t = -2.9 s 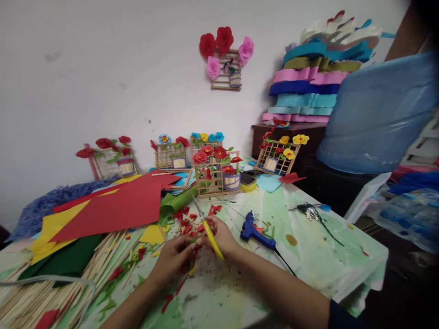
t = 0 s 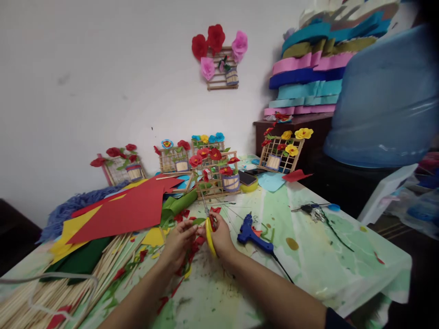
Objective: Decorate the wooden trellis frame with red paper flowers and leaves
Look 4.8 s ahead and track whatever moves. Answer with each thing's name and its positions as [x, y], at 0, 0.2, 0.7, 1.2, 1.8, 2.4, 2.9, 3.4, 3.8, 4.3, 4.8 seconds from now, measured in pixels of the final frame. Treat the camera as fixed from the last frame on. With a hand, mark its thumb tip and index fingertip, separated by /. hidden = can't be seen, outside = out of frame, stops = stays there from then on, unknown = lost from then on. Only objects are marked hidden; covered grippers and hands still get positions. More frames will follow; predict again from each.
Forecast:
small green paper leaf piece: [199, 221] [197, 229] [199, 230] [199, 230] [186, 225] [176, 220] [191, 229] [193, 232] [195, 235] [195, 235] [192, 233]
left hand: [200, 227]/[193, 223] [200, 234]/[198, 229] [201, 237]/[200, 236] [200, 235]/[200, 237] [193, 230]/[191, 228] [181, 224]/[177, 222] [196, 233]/[193, 230] [194, 235]/[195, 219] [195, 233]/[193, 220] stops
right hand: [196, 230]/[207, 214] [198, 233]/[207, 216] [199, 233]/[208, 217] [199, 232]/[208, 215] [196, 231]/[206, 216] [197, 240]/[200, 223] [194, 235]/[204, 219] [197, 232]/[200, 225] [196, 232]/[205, 218] [195, 237]/[205, 219] [194, 237]/[203, 221]

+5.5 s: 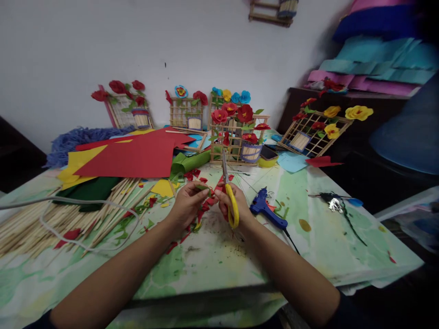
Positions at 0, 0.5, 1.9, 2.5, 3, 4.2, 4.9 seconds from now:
scissors with yellow and red handles: [228, 191] [217, 197] stops
small green paper leaf piece: [204, 188] [189, 178] [188, 178] [187, 176] stops
left hand: [210, 192]/[207, 188] [197, 180]/[191, 176] [197, 181]/[191, 174] [196, 180]/[191, 174] [194, 177]/[190, 176] [194, 176]/[192, 176] [196, 178]/[194, 179]
right hand: [215, 190]/[218, 186] [211, 201]/[217, 186] [210, 203]/[216, 189] [209, 203]/[216, 192] [209, 203]/[216, 192] [209, 203]/[217, 194] [208, 203]/[215, 196]

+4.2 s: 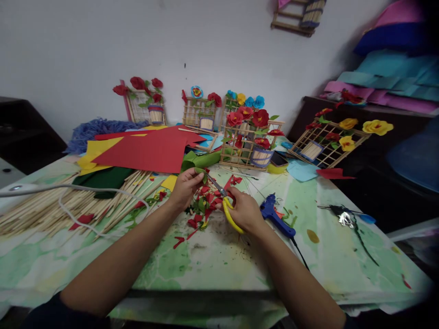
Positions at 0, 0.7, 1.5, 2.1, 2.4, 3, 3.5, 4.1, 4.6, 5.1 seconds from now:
scissors with yellow and red handles: [226, 199] [225, 200] [225, 201] [224, 201] [224, 200] [227, 197] [242, 190] [242, 191] [240, 191] [228, 194]
small green paper leaf piece: [200, 171] [200, 173] [200, 172] [200, 172] [200, 172] [202, 174] [219, 191] [220, 194] [216, 189] [186, 165]
left hand: [207, 175]/[205, 174] [209, 177]/[206, 177] [206, 177]/[202, 179] [205, 176]/[202, 179] [205, 176]/[202, 179] [208, 178]/[205, 182] [224, 196]/[222, 193] [216, 198]/[223, 183] [223, 193]/[222, 192] [195, 168]/[191, 166]
right hand: [219, 203]/[226, 195] [217, 203]/[224, 197] [217, 203]/[223, 198] [217, 204]/[223, 200] [217, 204]/[224, 199] [219, 201]/[225, 195] [230, 191]/[233, 185] [230, 197]/[229, 188] [228, 194]/[229, 187] [222, 200]/[228, 189]

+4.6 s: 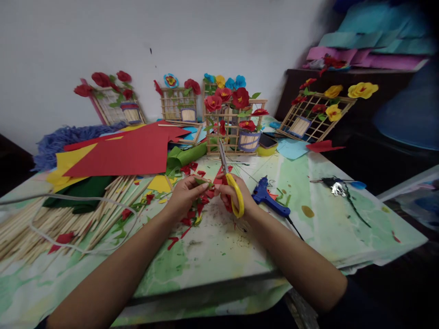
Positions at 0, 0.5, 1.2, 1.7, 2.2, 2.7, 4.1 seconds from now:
scissors with yellow and red handles: [228, 179] [219, 185] [217, 191] [217, 190] [218, 190] [217, 190] [219, 187]
small green paper leaf piece: [203, 182] [166, 162] [180, 169] [181, 172] [180, 171] [179, 170] [181, 167]
left hand: [210, 184]/[209, 184] [176, 163]/[172, 162] [188, 171]/[185, 167] [192, 172]/[189, 169] [193, 172]/[189, 171] [192, 173]/[189, 171] [189, 171]/[185, 173]
right hand: [216, 185]/[217, 178] [211, 192]/[217, 179] [208, 195]/[215, 184] [208, 196]/[214, 183] [209, 195]/[215, 185] [208, 195]/[215, 185] [212, 191]/[221, 184]

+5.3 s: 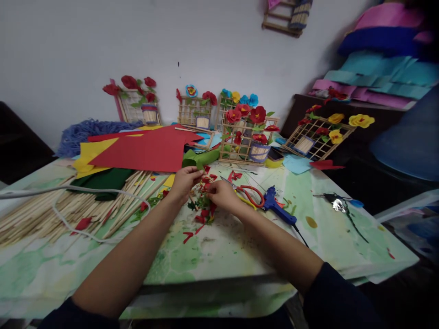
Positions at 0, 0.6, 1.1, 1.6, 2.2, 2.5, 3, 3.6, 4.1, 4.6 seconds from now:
small green paper leaf piece: [200, 169] [215, 177] stops
left hand: [207, 172]/[202, 172] [218, 182]/[215, 180] [222, 184]/[218, 183] [223, 185]/[219, 181] [220, 178]/[218, 181] [223, 182]/[217, 182] [221, 182]/[215, 181] [223, 183]/[215, 180] stops
right hand: [209, 195]/[208, 198] [224, 174]/[226, 180] [225, 175]/[226, 179] [218, 177]/[220, 185] [222, 177]/[222, 182] [222, 176]/[222, 180] [221, 177]/[221, 181] [222, 178]/[224, 185] stops

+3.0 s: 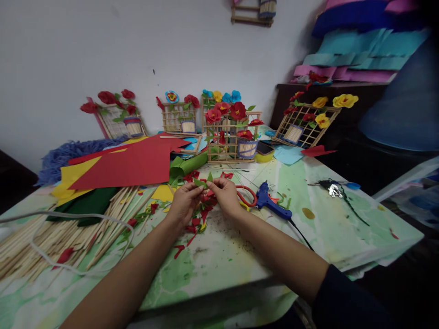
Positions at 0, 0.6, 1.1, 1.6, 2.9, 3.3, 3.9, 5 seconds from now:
right hand: [207, 181]/[208, 186] [208, 183]/[211, 190] [207, 184]/[211, 190] [207, 184]/[210, 190] [205, 187]/[202, 189] [207, 182]/[209, 184] [279, 144]/[273, 145] [274, 146]/[272, 146]

